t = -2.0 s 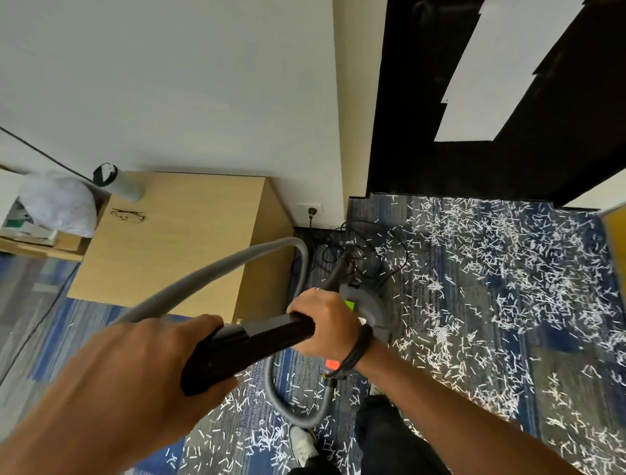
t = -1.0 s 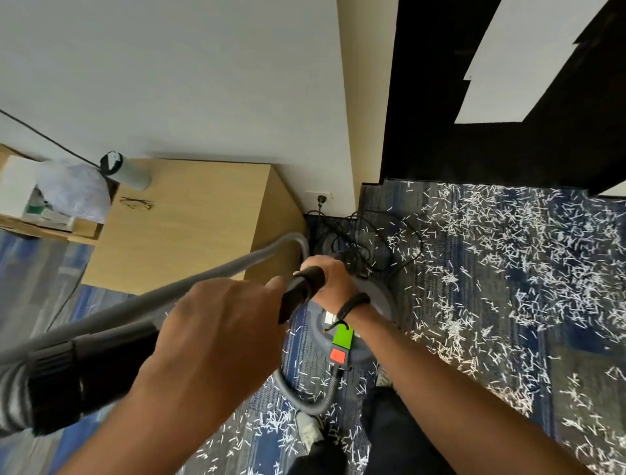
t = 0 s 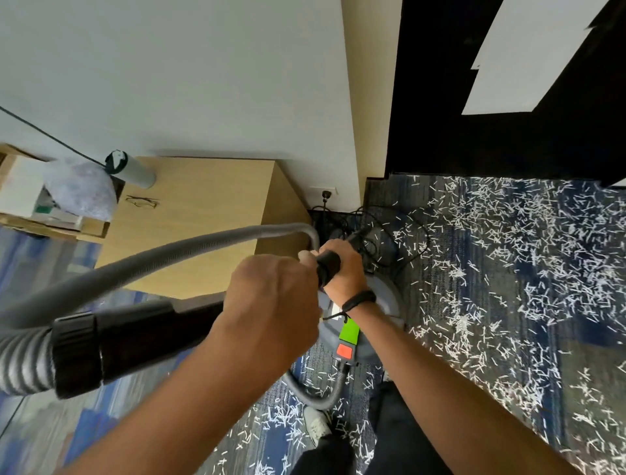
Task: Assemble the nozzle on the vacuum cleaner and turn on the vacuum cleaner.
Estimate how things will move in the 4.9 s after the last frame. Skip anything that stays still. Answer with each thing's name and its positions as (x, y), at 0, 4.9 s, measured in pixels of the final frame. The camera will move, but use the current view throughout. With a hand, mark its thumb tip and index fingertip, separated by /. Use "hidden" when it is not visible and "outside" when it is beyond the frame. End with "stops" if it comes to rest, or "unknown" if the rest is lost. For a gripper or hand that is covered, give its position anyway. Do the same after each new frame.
black vacuum wand with nozzle: (326, 266) (304, 256)
grey ribbed vacuum hose: (245, 233) (227, 223)
left hand: (312, 277)/(313, 251) (280, 272)/(285, 262)
right hand: (316, 257)/(323, 266) (297, 259)/(299, 256)

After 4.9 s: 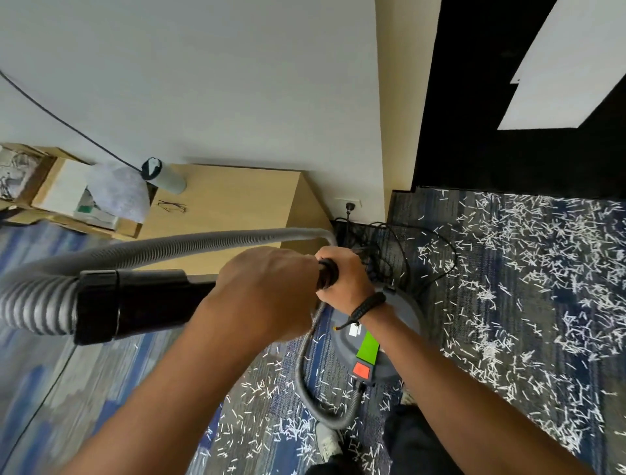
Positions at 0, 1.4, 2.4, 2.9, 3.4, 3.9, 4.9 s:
black vacuum wand with nozzle: (325, 274) (296, 228) (299, 234) (298, 235) (299, 237) (301, 234) (295, 234)
grey ribbed vacuum hose: (249, 237) (240, 164) (253, 168) stops
left hand: (300, 292)/(306, 281) (285, 224)/(276, 224) (291, 238)/(292, 229) (292, 237)/(293, 226) (292, 236)/(294, 225) (289, 239)/(288, 233) (293, 240)/(289, 231)
right hand: (317, 275)/(320, 273) (302, 241)/(307, 228) (343, 209)/(346, 219) (347, 207)/(350, 214) (347, 206)/(353, 211) (338, 212)/(346, 215) (321, 207)/(323, 195)

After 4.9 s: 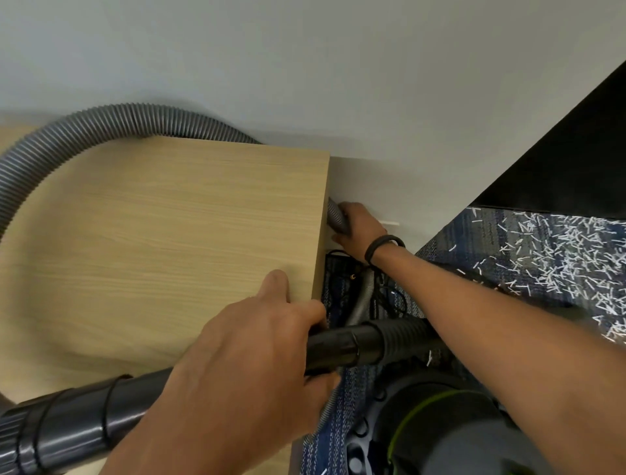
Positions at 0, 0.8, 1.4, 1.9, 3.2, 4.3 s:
black vacuum wand with nozzle: (357, 345) (365, 355) hidden outside (452, 296) (406, 295)
grey ribbed vacuum hose: (191, 124) (213, 115) hidden outside outside (307, 406)
left hand: (356, 373)/(329, 333) (344, 368)/(332, 345) outside outside/(406, 474) outside (377, 317)/(357, 229)
right hand: (335, 238)/(336, 213) (356, 254)/(355, 214) (535, 474)/(475, 338) outside/(455, 442) (468, 307)/(480, 307) (401, 328)/(406, 306)

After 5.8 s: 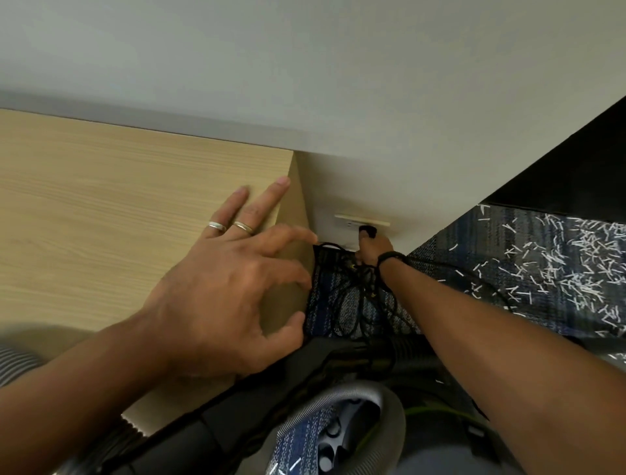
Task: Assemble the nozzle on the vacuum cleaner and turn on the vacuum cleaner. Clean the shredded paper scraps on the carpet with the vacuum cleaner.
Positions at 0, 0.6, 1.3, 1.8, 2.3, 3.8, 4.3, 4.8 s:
black vacuum wand with nozzle: (362, 356) (333, 384) hidden hidden hidden hidden hidden hidden
grey ribbed vacuum hose: (342, 392) outside hidden hidden hidden hidden hidden hidden
right hand: (362, 231)/(360, 241) (338, 335)/(362, 375) unknown

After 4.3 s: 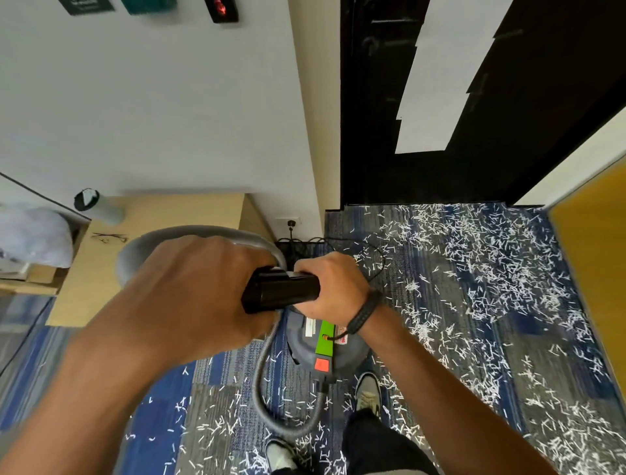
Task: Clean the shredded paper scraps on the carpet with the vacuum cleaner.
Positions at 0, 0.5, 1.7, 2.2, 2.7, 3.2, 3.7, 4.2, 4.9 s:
black vacuum wand with nozzle: (293, 288) (280, 331) (264, 352) (284, 323) (308, 310) (317, 314) (327, 339) (327, 330) (333, 308)
grey ribbed vacuum hose: (245, 237) (223, 270) (225, 291) (261, 381) (278, 357) (243, 264) (239, 283) (241, 266) (245, 253)
left hand: (275, 299)/(267, 277) (260, 355)/(253, 327) (251, 384)/(250, 349) (280, 357)/(285, 307) (299, 328)/(296, 293) (305, 321)/(309, 299) (319, 346)/(320, 320) (319, 329)/(326, 302) (324, 308)/(330, 280)
right hand: (291, 293)/(301, 287) (283, 330)/(288, 323) (274, 346)/(287, 346) (278, 322)/(296, 321) (302, 310)/(314, 306) (305, 310)/(316, 307) (321, 343)/(325, 328) (321, 336)/(322, 322) (321, 311)/(329, 303)

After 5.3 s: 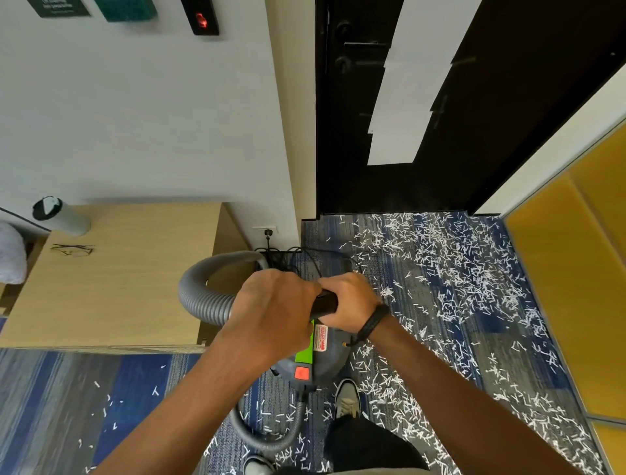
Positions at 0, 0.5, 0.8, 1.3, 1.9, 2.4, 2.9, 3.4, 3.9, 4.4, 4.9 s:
black vacuum wand with nozzle: (325, 303) (320, 277) (325, 273) (328, 258) (345, 235) (350, 224) (353, 242) (363, 257) (364, 284) (362, 326) (345, 350)
grey ribbed vacuum hose: (233, 258) (232, 239) (234, 243) (238, 228) (263, 212) (273, 201) (273, 212) (282, 223) (294, 240) (283, 269) (254, 299)
left hand: (316, 301)/(323, 277) (315, 274)/(316, 251) (325, 272)/(323, 248) (315, 258)/(316, 233) (336, 238)/(329, 220) (342, 224)/(337, 205) (347, 240)/(345, 216) (362, 256)/(361, 233) (360, 282)/(363, 260) (350, 326)/(359, 304) (330, 360)/(337, 337)
right hand: (315, 308)/(321, 301) (313, 283)/(314, 277) (317, 278)/(321, 274) (324, 266)/(330, 260) (343, 244)/(347, 236) (347, 236)/(351, 227) (351, 253)/(354, 245) (362, 266)/(366, 258) (360, 292)/(366, 283) (360, 328)/(366, 320) (340, 349)/(348, 342)

